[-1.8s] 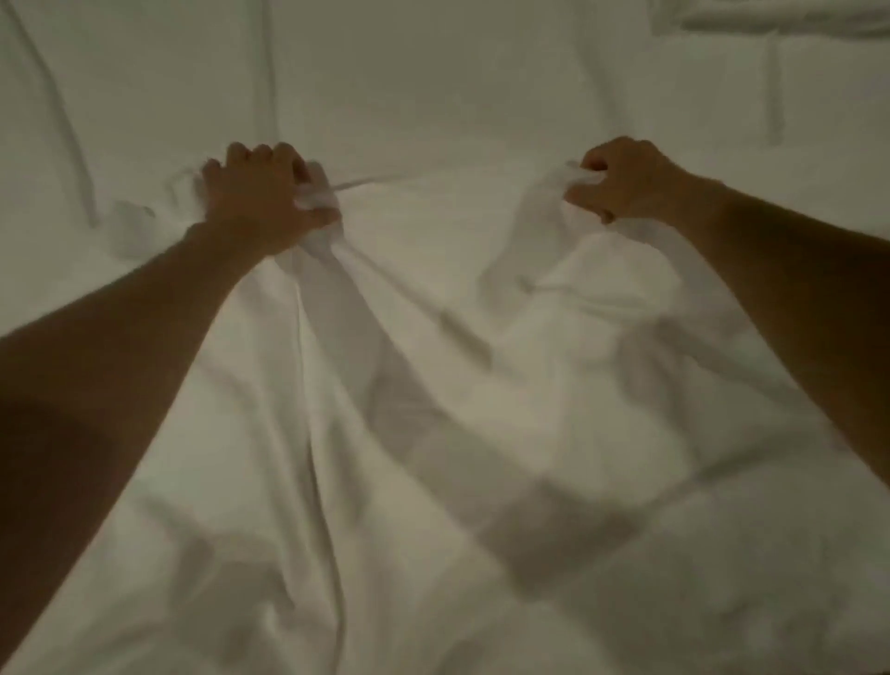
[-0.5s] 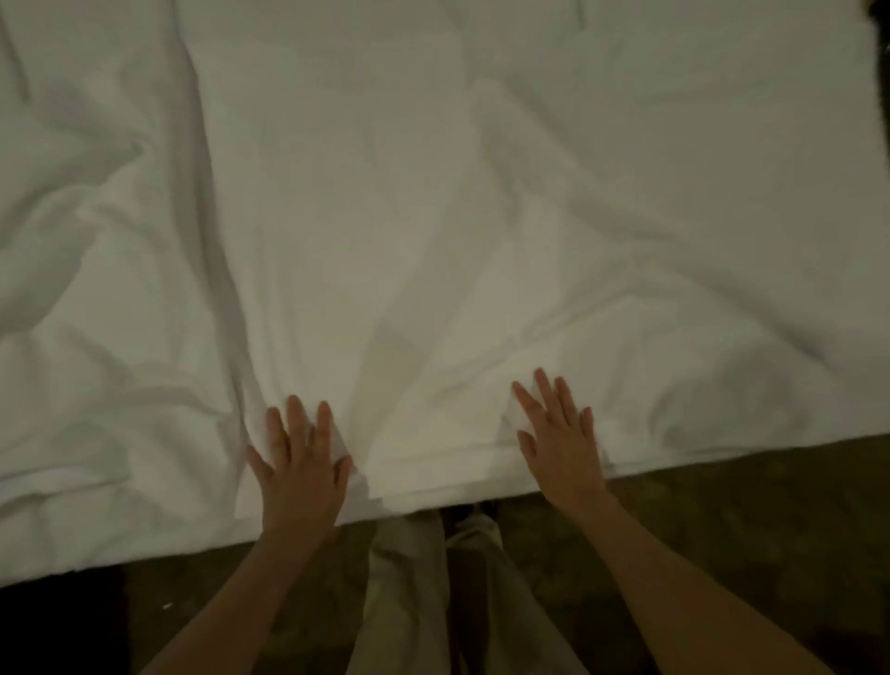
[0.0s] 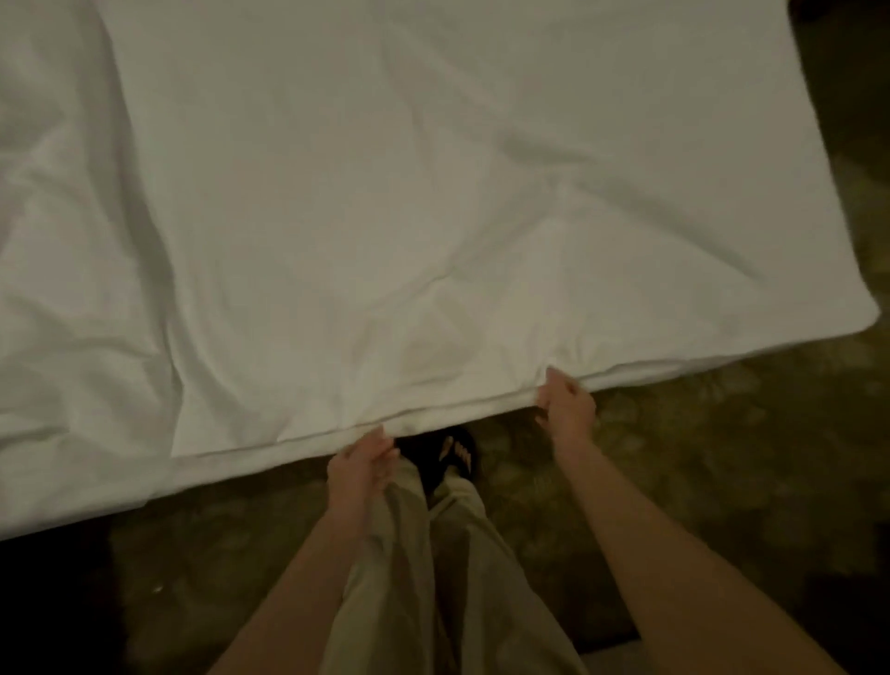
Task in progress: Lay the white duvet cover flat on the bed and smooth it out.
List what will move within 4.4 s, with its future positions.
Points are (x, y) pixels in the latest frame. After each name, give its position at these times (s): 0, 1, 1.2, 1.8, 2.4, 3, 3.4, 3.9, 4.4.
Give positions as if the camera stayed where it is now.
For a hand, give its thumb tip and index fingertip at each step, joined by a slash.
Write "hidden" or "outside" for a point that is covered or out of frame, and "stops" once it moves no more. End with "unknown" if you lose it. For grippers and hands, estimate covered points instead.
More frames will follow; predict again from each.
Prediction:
white duvet cover: (389, 223) (442, 177) (435, 196) (461, 206) (511, 221) (480, 207) (394, 187) (245, 240) (112, 274)
left hand: (381, 431)/(387, 436) (354, 382)/(373, 374) (368, 420)/(374, 424) (447, 413)/(442, 414) (566, 382)/(560, 387) (506, 393)/(503, 390) (348, 378)/(349, 377) (280, 420)/(282, 425) outside/(6, 418)
right hand: (546, 367)/(537, 378) (640, 307)/(631, 311) (639, 375)/(628, 370) (646, 348)/(648, 358) (707, 332)/(697, 347) (644, 343)/(636, 352) (448, 356)/(452, 354) (400, 417)/(397, 431) (42, 377)/(75, 351)

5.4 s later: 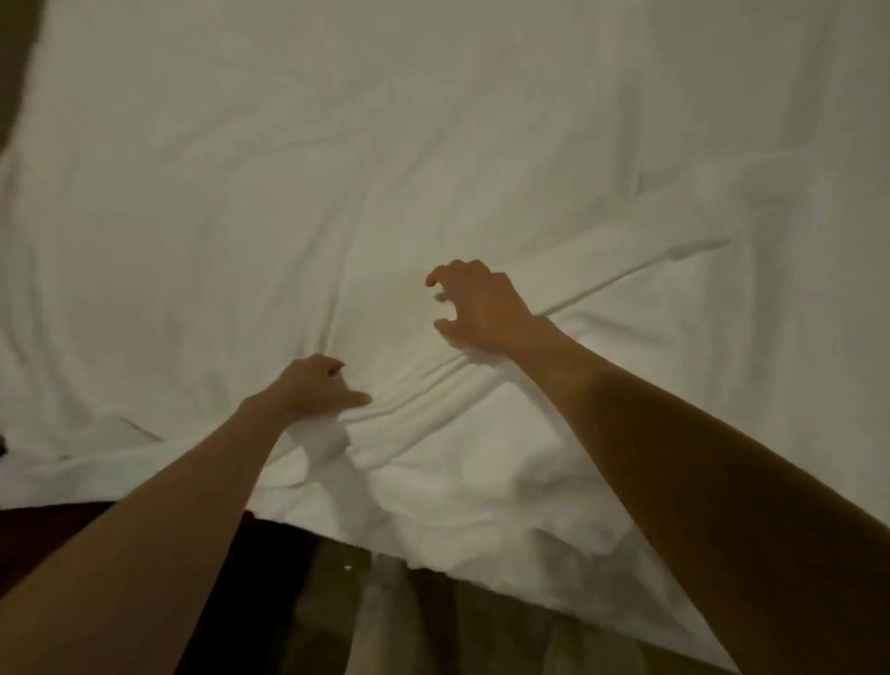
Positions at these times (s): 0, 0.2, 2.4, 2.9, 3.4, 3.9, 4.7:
white duvet cover: (584, 362) (534, 377) (491, 336) (527, 327) (530, 339) (533, 334) (554, 358)
left hand: (374, 399)/(340, 367) (302, 434)/(294, 419) (284, 123)/(217, 61) (441, 147)/(438, 140) (406, 101)/(392, 76) (398, 355)/(398, 317) (352, 462)/(355, 483)
right hand: (435, 318)/(428, 281) (417, 345)/(405, 340) (461, 147)/(465, 118) (607, 157)/(615, 153) (664, 133)/(657, 128) (559, 307)/(579, 277) (563, 524)/(540, 546)

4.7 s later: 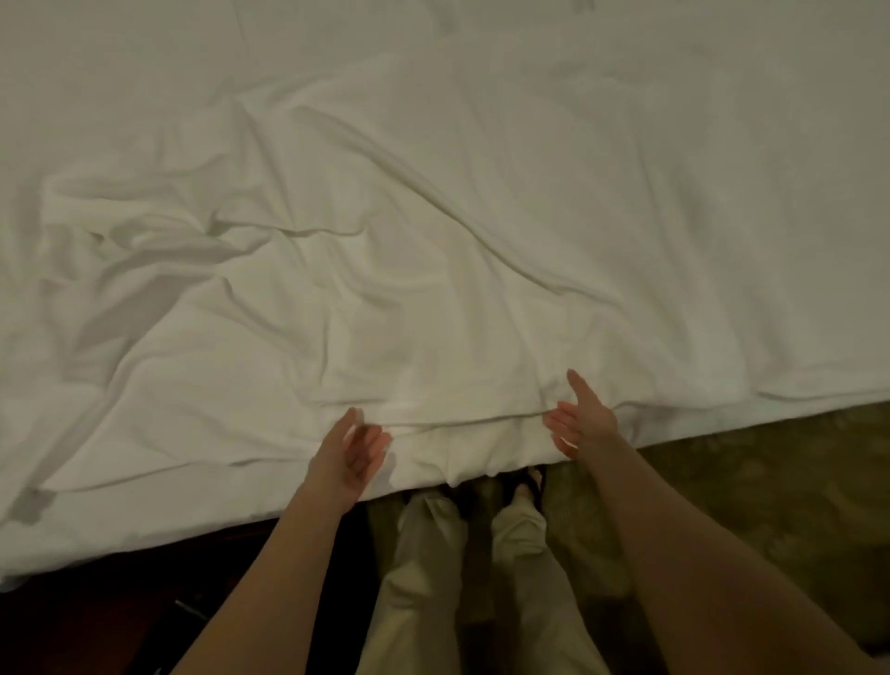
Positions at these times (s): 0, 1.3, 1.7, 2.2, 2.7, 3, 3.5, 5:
white duvet cover: (487, 244) (549, 240) (545, 251) (452, 264) (269, 280) (247, 299) (204, 335) (131, 314)
left hand: (361, 410)/(372, 427) (344, 431)/(353, 426) (366, 452)/(361, 452) (195, 388)/(157, 395) (26, 350)/outside (55, 430)/(45, 436) (1, 393)/outside (12, 482)/(9, 494)
right hand: (560, 372)/(552, 404) (579, 415)/(576, 418) (599, 423)/(594, 425) (362, 335)/(376, 348) (89, 295)/(89, 262) (135, 359)/(144, 357) (15, 288)/outside outside

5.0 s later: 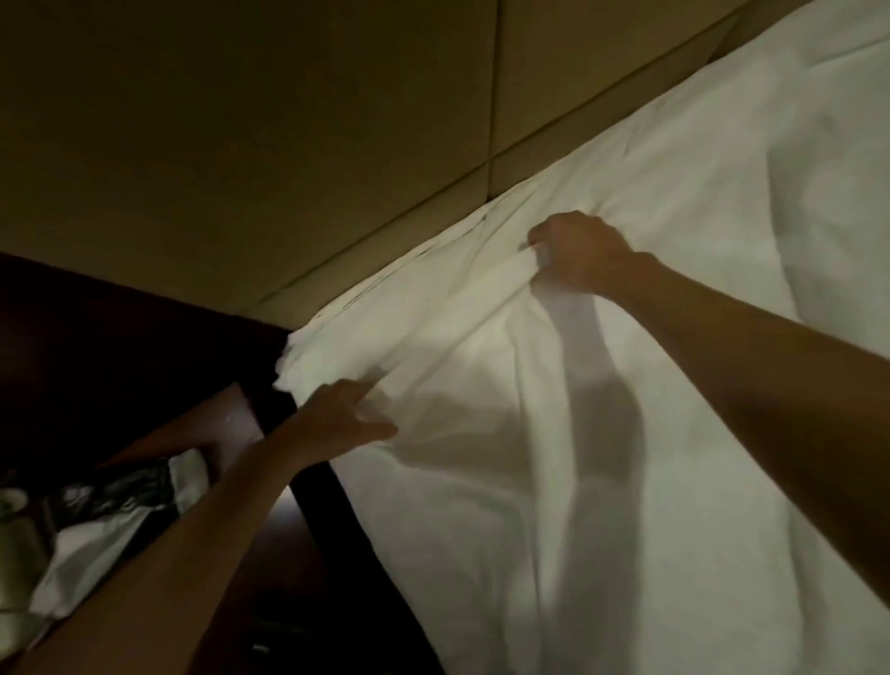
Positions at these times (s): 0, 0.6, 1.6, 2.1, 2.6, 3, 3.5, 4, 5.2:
white duvet cover: (640, 473) (561, 472) (678, 458) (678, 430) (696, 443) (690, 450) (684, 430) (711, 494) (731, 559)
left hand: (404, 427)/(376, 390) (291, 346)/(283, 340) (650, 303)/(644, 251) (669, 176)/(640, 137) (632, 178)/(627, 131) (665, 199)/(721, 91) (721, 89)/(722, 31) (691, 261)/(692, 192) (482, 328)/(459, 277)
right hand: (540, 269)/(526, 245) (428, 273)/(418, 253) (826, 257)/(847, 236) (777, 247)/(807, 239) (700, 297)/(719, 291) (707, 324)/(676, 260) outside outside (612, 447)/(648, 407)

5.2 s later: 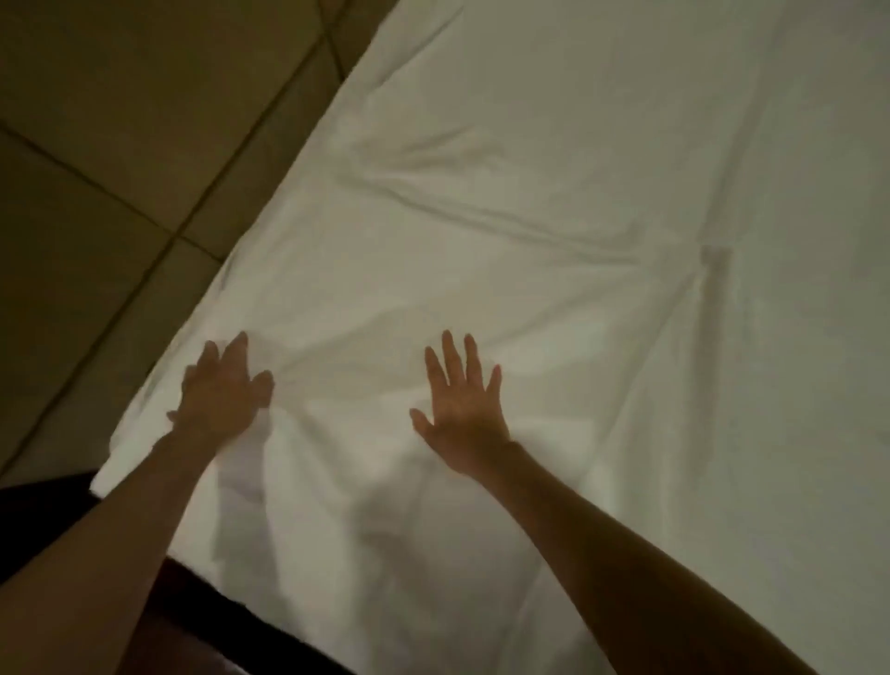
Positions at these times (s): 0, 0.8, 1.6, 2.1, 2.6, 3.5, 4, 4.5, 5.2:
white duvet cover: (542, 445) (491, 434) (521, 451) (538, 461) (587, 468) (603, 480) (580, 495) (569, 490) (554, 478)
left hand: (270, 372)/(234, 338) (110, 477)/(113, 479) unknown
right hand: (417, 410)/(438, 361) (272, 565)/(250, 619) unknown

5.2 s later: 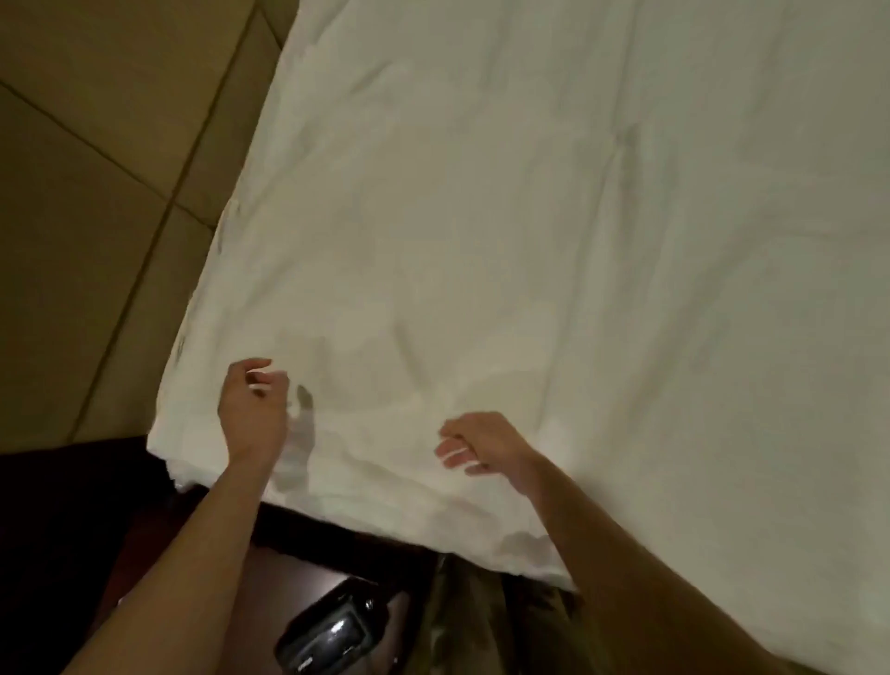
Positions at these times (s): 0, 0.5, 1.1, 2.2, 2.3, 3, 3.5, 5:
white duvet cover: (556, 355) (556, 355) (507, 297) (423, 260) (439, 259) (573, 312) (636, 316) (638, 381)
left hand: (282, 373)/(271, 366) (415, 164)/(409, 136) (390, 90)/(357, 84) (343, 66)/(342, 32) (375, 115)/(379, 73) (599, 138)/(591, 139) (623, 125)/(617, 122) (462, 528)/(455, 521)
right hand: (443, 426)/(441, 439) (632, 180)/(642, 155) (618, 164)/(637, 155) (427, 88)/(431, 86) (431, 91)/(440, 86) (647, 157)/(664, 160) (746, 158)/(754, 168) (619, 591)/(617, 601)

